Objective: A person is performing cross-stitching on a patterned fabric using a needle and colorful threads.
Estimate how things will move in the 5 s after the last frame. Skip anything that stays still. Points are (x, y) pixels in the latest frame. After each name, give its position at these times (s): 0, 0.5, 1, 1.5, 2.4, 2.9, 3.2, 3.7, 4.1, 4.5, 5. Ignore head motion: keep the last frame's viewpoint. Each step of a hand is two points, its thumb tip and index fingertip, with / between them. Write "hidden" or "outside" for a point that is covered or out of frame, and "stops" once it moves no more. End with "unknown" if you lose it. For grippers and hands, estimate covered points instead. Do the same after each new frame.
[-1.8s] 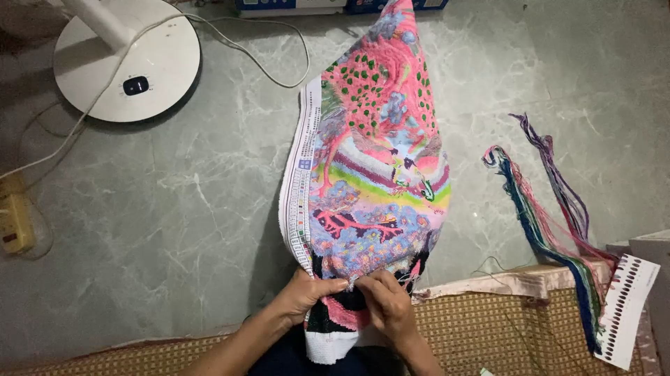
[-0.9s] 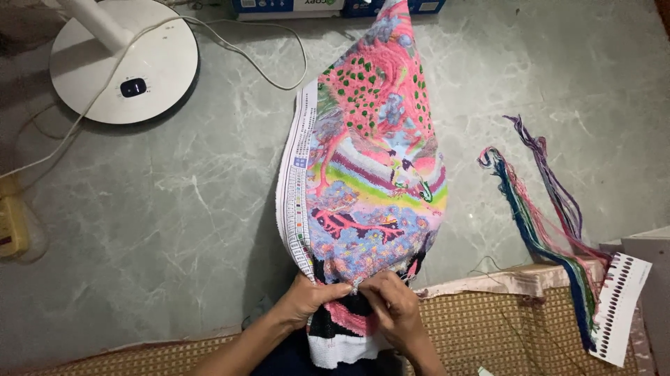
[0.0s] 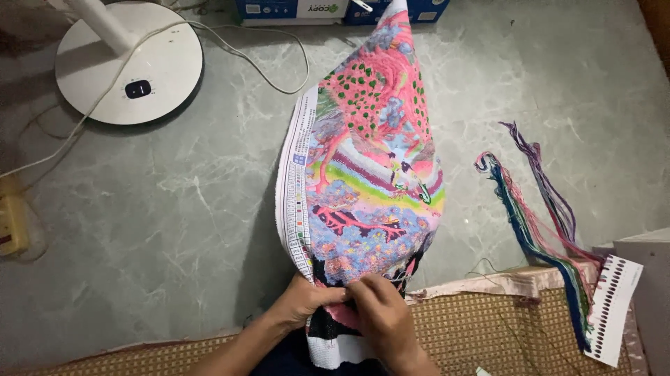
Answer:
needle with light thread: (349, 287) (351, 294) (353, 301) (355, 307) (354, 291) (354, 291) (355, 289) stops
left hand: (342, 297)/(346, 262) (334, 281)/(339, 265) (334, 284)/(335, 260) (337, 289)/(337, 263) stops

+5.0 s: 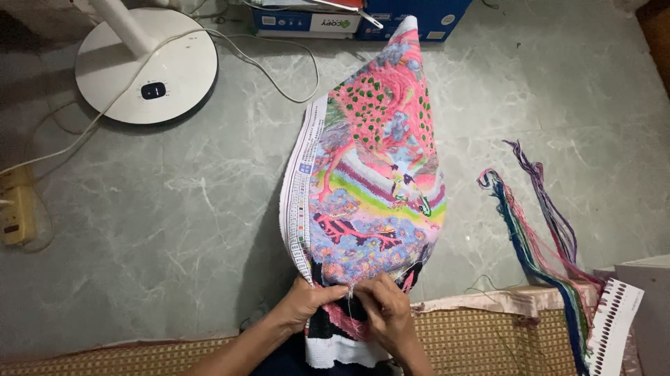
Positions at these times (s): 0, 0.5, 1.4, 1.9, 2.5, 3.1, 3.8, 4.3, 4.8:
needle with light thread: (353, 288) (358, 289) (362, 283) (364, 280) (360, 291) (356, 292) stops
left hand: (341, 293)/(345, 265) (340, 298)/(345, 266) (332, 281)/(335, 264) (338, 287)/(340, 262) (343, 297)/(343, 263) stops

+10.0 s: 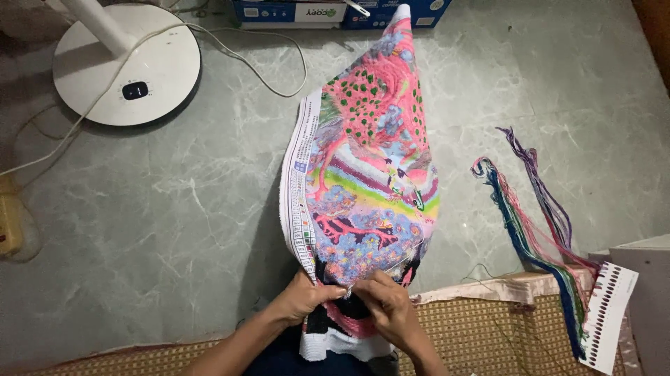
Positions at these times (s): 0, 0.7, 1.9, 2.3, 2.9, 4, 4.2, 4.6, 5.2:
left hand: (339, 295)/(344, 259) (343, 290)/(346, 264) (338, 276)/(338, 258) (337, 281)/(333, 250) (336, 291)/(337, 258) (338, 295)/(336, 259) (338, 296)/(338, 260) (338, 295)/(339, 262) (338, 295)/(338, 256)

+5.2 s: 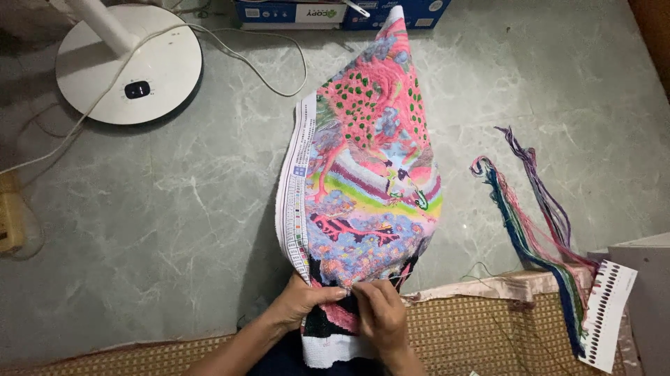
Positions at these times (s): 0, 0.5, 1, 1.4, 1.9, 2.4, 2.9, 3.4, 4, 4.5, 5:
left hand: (339, 296)/(340, 256) (337, 295)/(339, 256) (338, 296)/(338, 260) (337, 293)/(339, 267) (339, 294)/(339, 262) (339, 294)/(339, 261) (339, 295)/(340, 264) (338, 296)/(338, 272) (339, 290)/(341, 263) (341, 290)/(344, 269) (340, 293)/(344, 262)

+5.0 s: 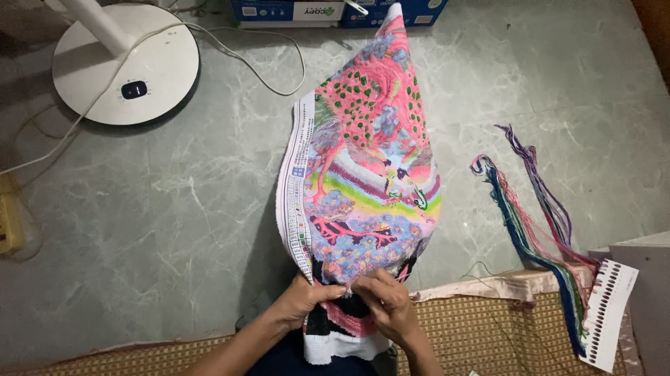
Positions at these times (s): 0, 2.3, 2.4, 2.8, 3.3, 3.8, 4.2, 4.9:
needle with light thread: (351, 286) (592, 259) (596, 258) (363, 278) (378, 258) (358, 289) (352, 286) (352, 286)
left hand: (340, 293)/(344, 262) (334, 287)/(332, 253) (334, 287)/(332, 252) (337, 294)/(340, 260) stops
right hand: (358, 292)/(353, 287) (627, 256)/(644, 222) (627, 256)/(644, 222) (368, 280)/(365, 282) (379, 260)/(377, 262) (365, 298)/(358, 288) (358, 300)/(354, 285) (360, 299)/(353, 285)

